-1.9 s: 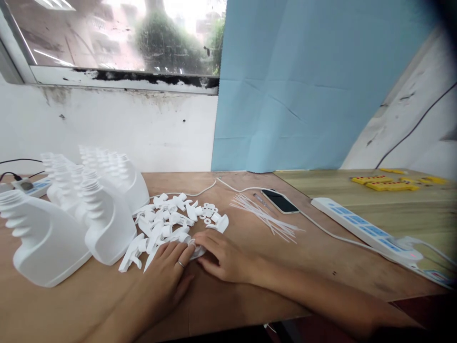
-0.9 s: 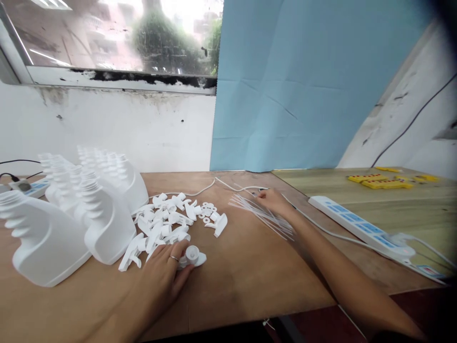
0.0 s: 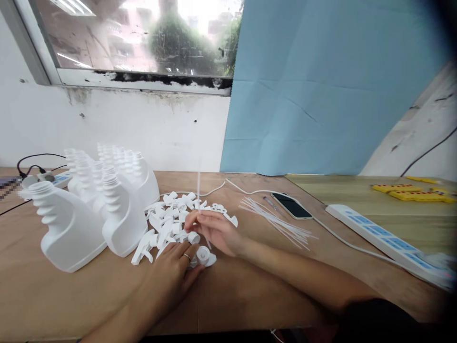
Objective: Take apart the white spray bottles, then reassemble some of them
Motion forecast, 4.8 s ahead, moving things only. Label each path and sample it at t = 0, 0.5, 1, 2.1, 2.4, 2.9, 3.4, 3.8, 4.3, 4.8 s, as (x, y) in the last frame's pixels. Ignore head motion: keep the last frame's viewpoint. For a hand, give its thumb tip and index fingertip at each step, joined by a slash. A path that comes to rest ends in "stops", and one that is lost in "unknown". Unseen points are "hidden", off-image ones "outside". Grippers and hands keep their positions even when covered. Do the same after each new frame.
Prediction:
white trigger spray head: (205, 257) (205, 257) (205, 257) (206, 258) (208, 261) (191, 276) (263, 159) (294, 129) (311, 122) (336, 112)
white plastic bottle: (123, 218) (123, 218) (123, 218) (123, 218) (123, 218) (123, 218) (123, 218) (135, 219) (141, 223) (146, 225)
thin white dip tube: (199, 191) (236, 201) (234, 209) (204, 225) (184, 195) (174, 189) (207, 181) (227, 180) (223, 180) (250, 180)
left hand: (199, 265)/(202, 250) (200, 264)/(203, 250) (200, 265)/(203, 248) (199, 261)/(203, 252) (203, 258)/(203, 253) (194, 254)/(199, 238) (127, 209)/(91, 186) (144, 220)/(131, 200) (147, 226)/(144, 202) (149, 229)/(150, 205)
right hand: (199, 215)/(195, 227) (211, 228)/(211, 239) (206, 237)/(204, 244) (201, 246)/(203, 256) (220, 252)/(211, 233) (201, 268)/(200, 271) (264, 174)/(269, 156) (301, 137)/(281, 140) (321, 129)/(294, 133) (355, 120)/(312, 122)

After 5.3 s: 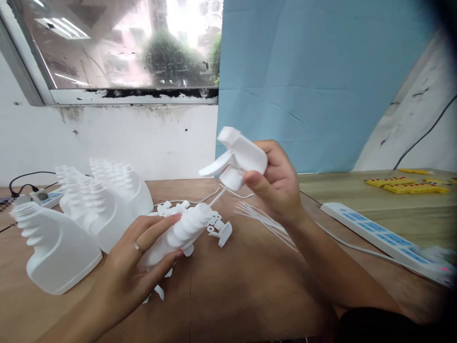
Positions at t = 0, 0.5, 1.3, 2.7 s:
white trigger spray head: (238, 158) (214, 177) (201, 183) (198, 185)
white plastic bottle: (170, 240) (208, 240) (195, 237) (193, 242)
left hand: (175, 249)/(179, 216) (210, 236)/(211, 209) (189, 180)/(193, 178) (187, 184)/(191, 183)
right hand: (243, 174)/(240, 157) (215, 188)/(216, 178) (204, 193)/(200, 182) (195, 200)/(192, 194)

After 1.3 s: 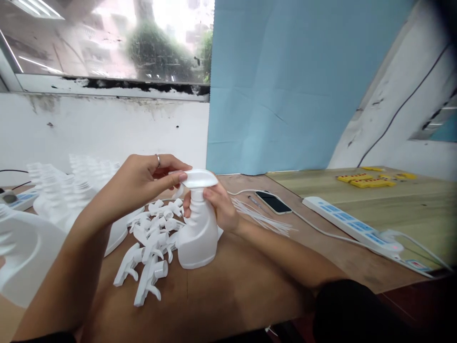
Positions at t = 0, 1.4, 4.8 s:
white trigger spray head: (199, 179) (197, 182) (207, 146)
white plastic bottle: (198, 233) (195, 238) (200, 175)
right hand: (203, 189)/(198, 178) (195, 197)/(190, 190) (198, 160)/(201, 151)

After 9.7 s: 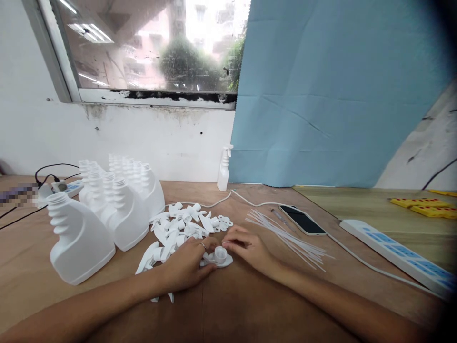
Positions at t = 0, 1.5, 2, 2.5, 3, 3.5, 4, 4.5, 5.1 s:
left hand: (214, 266)/(221, 249) (214, 268)/(221, 255) (215, 263)/(216, 262) stops
right hand: (224, 243)/(223, 246) (223, 266)/(219, 254) (222, 264)/(222, 259) (223, 265)/(222, 264) (223, 263)/(219, 254) (236, 236)/(231, 231) (262, 221)/(260, 224) (258, 219)/(256, 222) (261, 204)/(257, 197)

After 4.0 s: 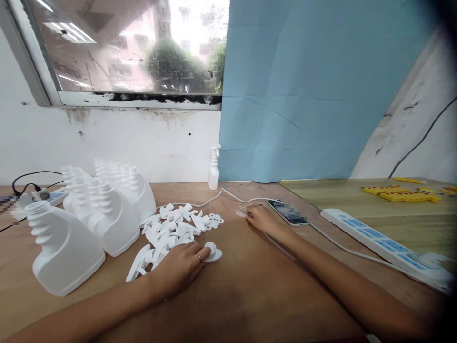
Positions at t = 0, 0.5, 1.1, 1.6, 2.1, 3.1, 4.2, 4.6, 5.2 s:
thin white dip tube: hidden hidden (257, 214) (242, 200) (248, 214) (247, 216) (243, 212) (237, 217) (228, 202)
left hand: (203, 260)/(205, 260) (203, 260)/(204, 260) (204, 259)/(205, 260) (203, 260)/(205, 260) (204, 260)/(208, 255) (204, 261)/(212, 249) (204, 261)/(212, 250) (205, 261)/(208, 255) (203, 260)/(211, 248)
right hand: (250, 217)/(249, 220) (247, 214)/(245, 218) (247, 200)/(244, 194) (224, 221)/(218, 225) (222, 234)/(214, 237) (220, 238)/(212, 242) (219, 234)/(212, 238) (212, 242)/(212, 248) (211, 241)/(211, 248)

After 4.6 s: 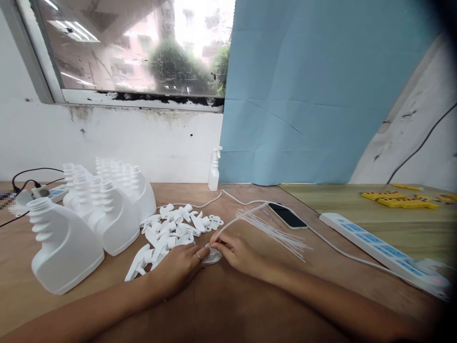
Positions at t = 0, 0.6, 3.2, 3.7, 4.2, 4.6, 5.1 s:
white trigger spray head: (212, 256) (212, 254) (258, 163) (335, 127) (262, 150) (235, 170) (219, 179)
white plastic bottle: (64, 249) (64, 249) hidden (179, 205) (198, 218) (228, 224) (215, 226)
thin white dip tube: (238, 219) (229, 204) (219, 193) (256, 156) (238, 177) hidden hidden
right hand: (212, 243)/(212, 249) (211, 242)/(211, 249) (259, 170)/(249, 169) (336, 134)/(327, 132) (260, 162)/(244, 163) (234, 180)/(225, 183) (221, 189)/(213, 194)

